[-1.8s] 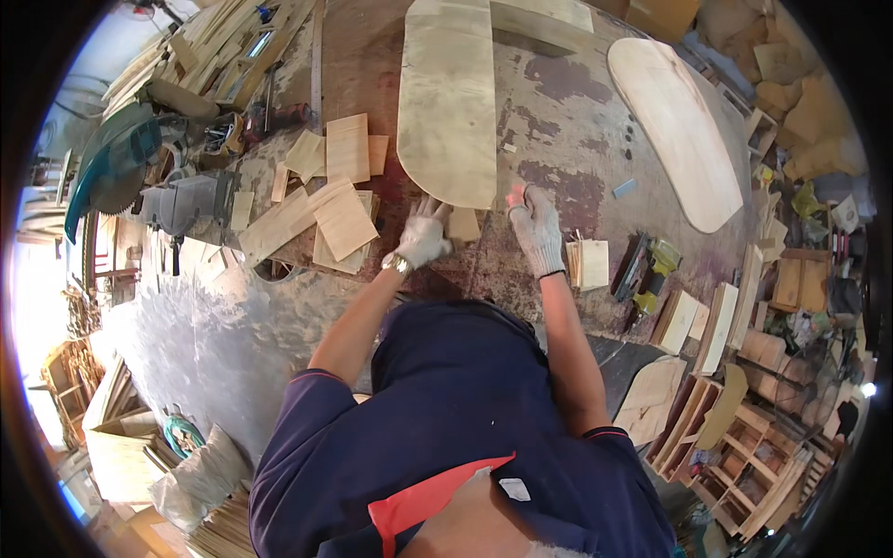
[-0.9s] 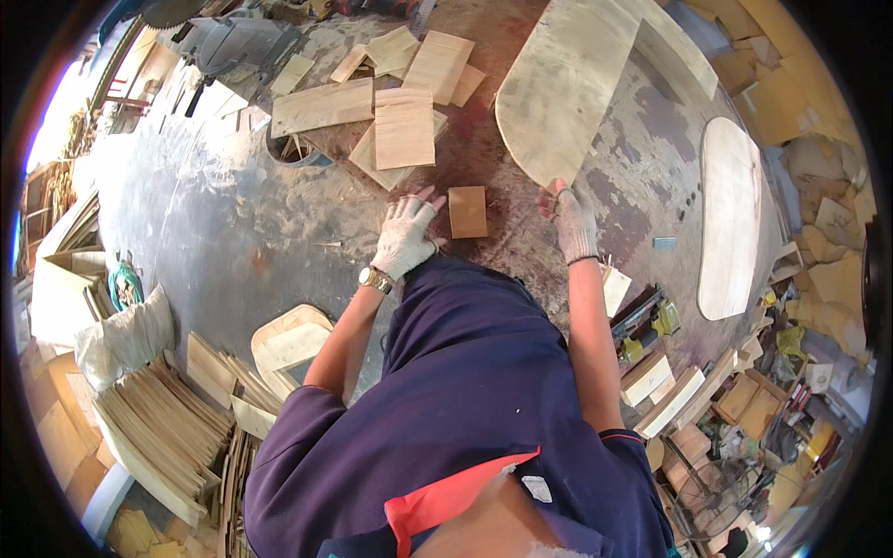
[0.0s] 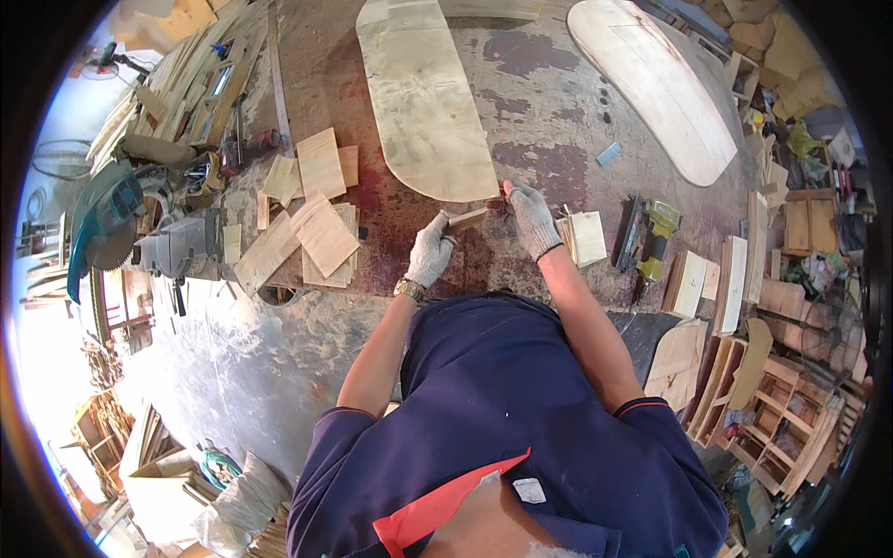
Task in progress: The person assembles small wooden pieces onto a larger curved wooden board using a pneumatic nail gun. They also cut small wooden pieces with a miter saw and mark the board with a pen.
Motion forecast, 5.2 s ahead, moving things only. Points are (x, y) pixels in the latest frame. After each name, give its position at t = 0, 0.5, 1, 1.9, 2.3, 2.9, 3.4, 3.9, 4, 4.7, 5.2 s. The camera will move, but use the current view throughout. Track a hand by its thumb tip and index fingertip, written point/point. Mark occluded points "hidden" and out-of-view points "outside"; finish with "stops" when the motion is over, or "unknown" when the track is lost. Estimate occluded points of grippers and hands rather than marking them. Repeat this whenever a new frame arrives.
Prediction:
left hand: (449, 240)/(447, 224) (458, 221)/(450, 210) (455, 226)/(454, 221) (463, 216)/(458, 210) (467, 203)/(460, 196) (464, 202)/(457, 199) (452, 203)/(442, 199) stops
right hand: (505, 182)/(492, 185) (507, 189)/(498, 187) (494, 211)/(488, 214) (483, 217)/(481, 222) (504, 193)/(496, 197) (569, 197)/(559, 195) (650, 251)/(646, 247) (658, 251)/(658, 251) (655, 250)/(658, 251) (650, 246)/(654, 246) (654, 248)/(665, 254)

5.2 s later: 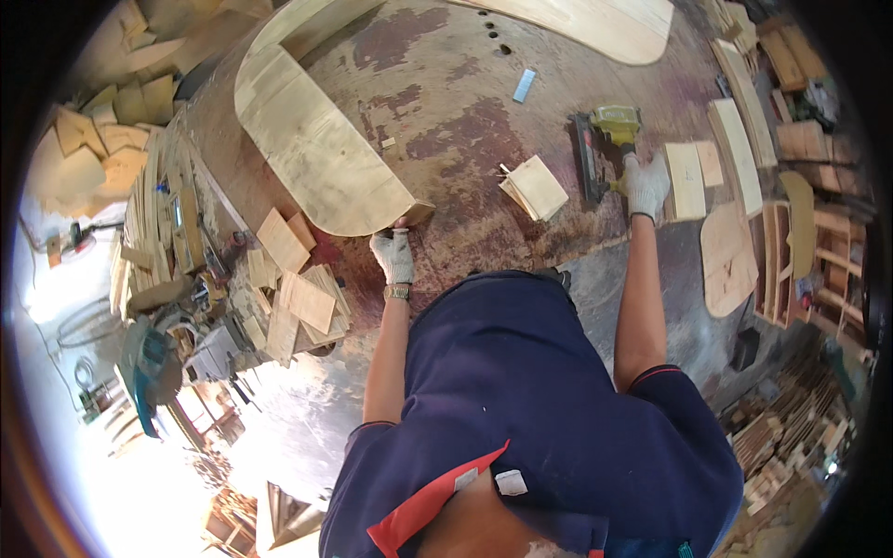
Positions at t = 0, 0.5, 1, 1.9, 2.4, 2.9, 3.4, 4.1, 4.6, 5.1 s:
yellow pneumatic nail gun: (606, 146) (610, 127) (423, 227) (409, 229) (408, 227) (413, 227) (420, 224) (403, 234) (398, 235) (408, 223)
left hand: (402, 216)/(397, 215) (419, 208)/(416, 203) (427, 204)/(424, 195) (428, 204)/(425, 199) (433, 202)/(432, 202) (430, 202)/(428, 200) (408, 210)/(366, 213) (412, 214)/(370, 199) (415, 217)/(377, 199) (385, 218)/(371, 200)
right hand: (630, 155)/(647, 155) (611, 130)/(629, 108) (471, 207)/(454, 167) (436, 219)/(443, 186) (437, 219)/(444, 189) (443, 219)/(443, 184) (451, 217)/(443, 181) (432, 228)/(430, 194) (428, 230)/(422, 198) (440, 218)/(430, 182)

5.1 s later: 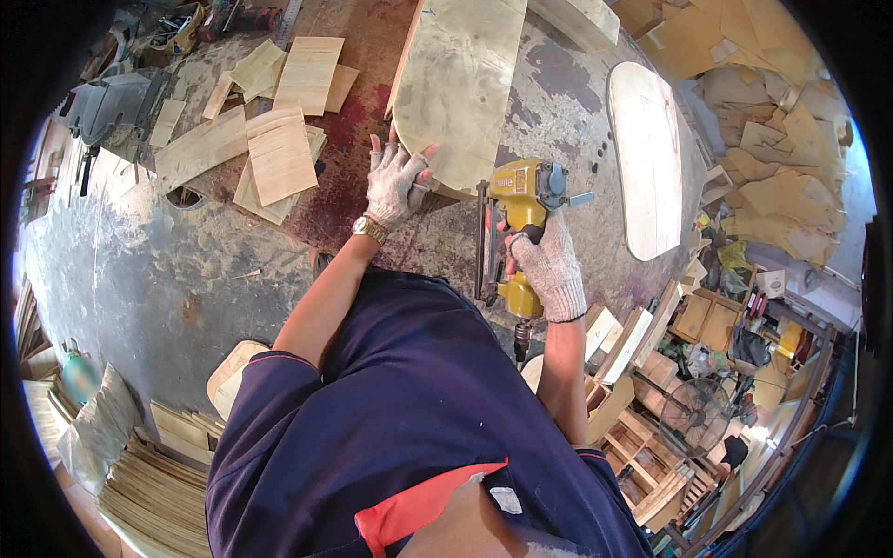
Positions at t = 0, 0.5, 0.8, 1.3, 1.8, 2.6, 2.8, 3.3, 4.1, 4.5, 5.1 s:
yellow pneumatic nail gun: (519, 227) (565, 258) (598, 272) (568, 287) stops
bundle of small wooden squares: hidden (521, 258) (521, 258) (515, 253) (491, 252) (491, 263) (481, 264) (600, 289) (627, 296) stops
left hand: (432, 170)/(436, 144) (432, 170)/(433, 142) (366, 194)/(364, 170) (376, 207)/(375, 196) (396, 209)/(395, 194) (405, 213)/(405, 198) (403, 210)/(405, 196) (390, 145)/(394, 147) (324, 180)/(338, 180) (330, 188)/(344, 184) (305, 201)/(314, 197)
right hand: (514, 237)/(524, 205) (564, 263)/(576, 238) (582, 280)/(608, 272) (504, 260)/(517, 264) (478, 269)/(505, 251) (475, 279)/(501, 267) (468, 275)/(493, 262) (599, 285)/(593, 285) (651, 289)/(659, 286) (706, 307)/(713, 299) (770, 337)/(775, 323)

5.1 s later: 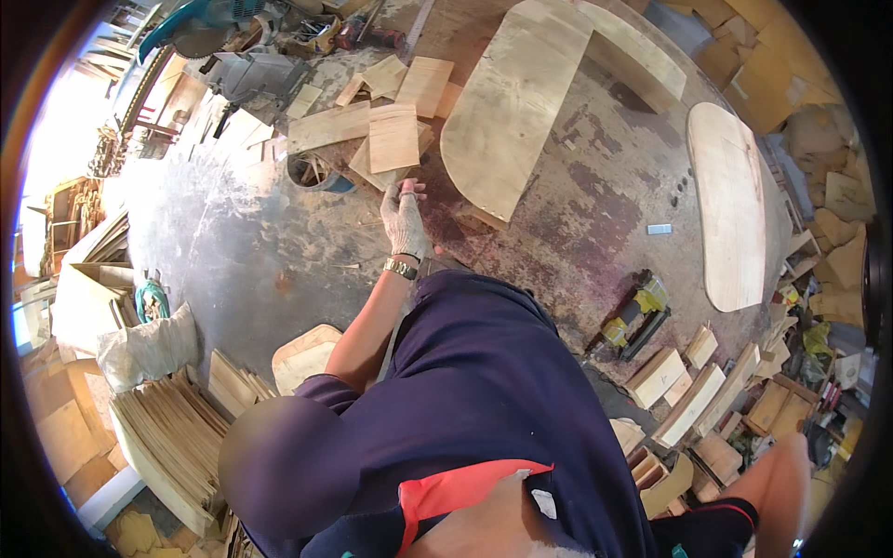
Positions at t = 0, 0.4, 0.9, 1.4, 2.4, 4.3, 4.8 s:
blue marker pen: hidden (588, 238) (532, 225) (552, 235) (553, 237) (690, 367) (625, 277)
small blue pen cap: hidden (584, 196) (524, 203) (509, 139) (506, 137) (470, 140) (484, 148)
left hand: (407, 180)/(416, 180) (537, 204)/(555, 196) (527, 205)/(538, 220) (507, 146)/(500, 138) (505, 143)/(498, 136) (473, 143)/(467, 134) (493, 149)/(488, 150)
right hand: (836, 364)/(842, 351) (591, 210)/(572, 205) (539, 235)/(533, 240) (543, 220)/(538, 216) (538, 221)/(537, 216) (695, 349)/(692, 351) (619, 264)/(615, 265)

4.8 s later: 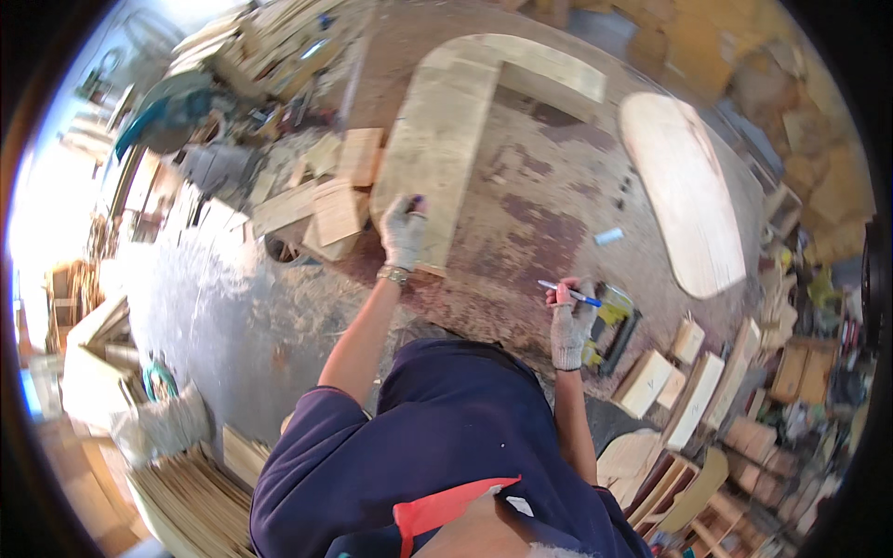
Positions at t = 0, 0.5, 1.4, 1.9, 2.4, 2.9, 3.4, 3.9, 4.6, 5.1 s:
large curved L-shaped wooden board: (441, 126) (441, 126) (441, 126) (441, 126) (441, 126) (441, 126) (436, 116) (431, 126) (427, 157) (453, 154)
small brown wooden block: (431, 271) (431, 271) (431, 271) (431, 271) (431, 271) hidden hidden hidden (345, 345) hidden
yellow pneumatic nail gun: (611, 328) (611, 328) (611, 328) (611, 328) (611, 328) (606, 331) (624, 326) (634, 328) stops
blue marker pen: (572, 293) (460, 213) (497, 272) hidden hidden hidden hidden hidden hidden hidden
small blue pen cap: (416, 204) (417, 227) (471, 288) hidden hidden hidden hidden hidden hidden hidden
left hand: (424, 203)/(420, 204) (407, 230)/(418, 229) (467, 300)/(463, 294) (494, 291)/(487, 281) (492, 264)/(482, 257) (386, 244)/(375, 244) (380, 234)/(393, 237) (360, 255)/(376, 264) (296, 297)/(304, 299) (296, 251)/(306, 259)
right hand: (562, 282)/(560, 284) (457, 203)/(456, 211) (487, 266)/(486, 275) (790, 232)/(787, 237) (766, 256)/(776, 262) (597, 338)/(617, 346) (602, 330)/(612, 333) (602, 217)/(617, 227) (595, 194)/(589, 197) (624, 275)/(627, 272)

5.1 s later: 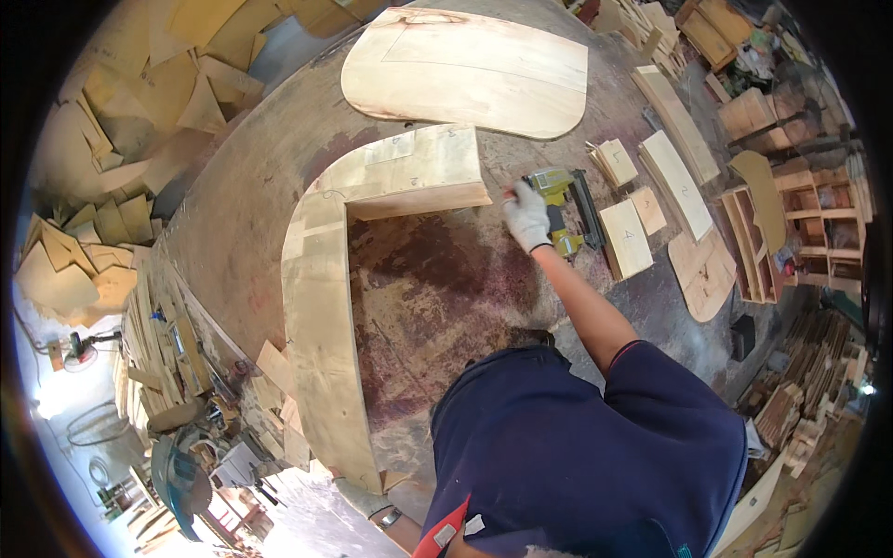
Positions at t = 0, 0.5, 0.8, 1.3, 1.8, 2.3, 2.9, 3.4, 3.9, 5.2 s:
large curved L-shaped wooden board: (315, 286) (311, 265) (340, 282) (338, 266) (329, 226) (321, 226) (300, 234) stops
pale rectangular plywood piece: (317, 451) (317, 451) (317, 451) (317, 451) (317, 451) (317, 451) (317, 451) (299, 442) (387, 368) (379, 363)
pinkish rectangular wooden piece: (309, 423) (309, 423) (309, 423) (309, 423) (309, 423) (302, 414) (284, 424) (292, 435) stops
long thin wooden plank: (297, 440) (297, 440) (297, 440) (297, 440) (297, 440) (297, 440) (293, 457) stops
left hand: (329, 468)/(341, 456) (333, 442)/(341, 430) (363, 422)/(377, 427) (355, 406)/(367, 402) (304, 372)/(309, 362) (343, 399)/(304, 414) (294, 434)/(287, 439) (346, 413)/(315, 423) (405, 356)/(402, 345) (372, 348)/(378, 336)
right hand: (508, 193)/(507, 186) (478, 224)/(486, 217) (556, 167)/(556, 173) (508, 115)/(508, 131) (498, 131)/(492, 135) (511, 173)/(499, 180) (480, 211)/(481, 214) (481, 256)/(483, 257) (417, 298)/(430, 301) (425, 300)/(406, 284)

